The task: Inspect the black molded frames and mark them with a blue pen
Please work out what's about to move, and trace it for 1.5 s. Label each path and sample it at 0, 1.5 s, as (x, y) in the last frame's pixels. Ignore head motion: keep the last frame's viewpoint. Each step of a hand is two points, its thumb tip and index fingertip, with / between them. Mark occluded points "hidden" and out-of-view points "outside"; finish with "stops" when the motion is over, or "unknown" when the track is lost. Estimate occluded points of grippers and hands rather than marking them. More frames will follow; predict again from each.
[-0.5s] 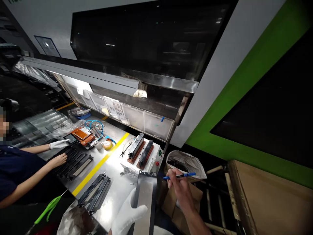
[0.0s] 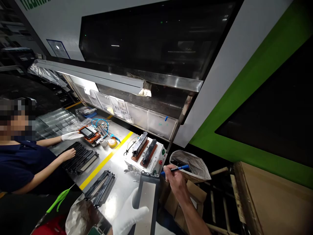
blue pen: (175, 169) (169, 214)
black molded frame: (147, 203) (129, 181)
left hand: (149, 206)/(148, 188) (128, 177)/(120, 169)
right hand: (165, 166)/(165, 174) (158, 208)/(155, 208)

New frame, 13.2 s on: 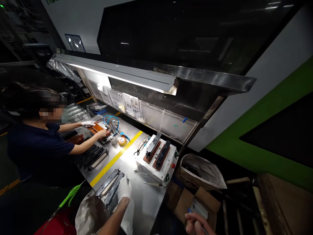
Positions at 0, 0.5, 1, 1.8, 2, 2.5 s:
blue pen: hidden hidden (223, 227) (206, 191) (197, 188) (206, 212)
black molded frame: (154, 144) (151, 158) (146, 181) (158, 216) (161, 216) (153, 205)

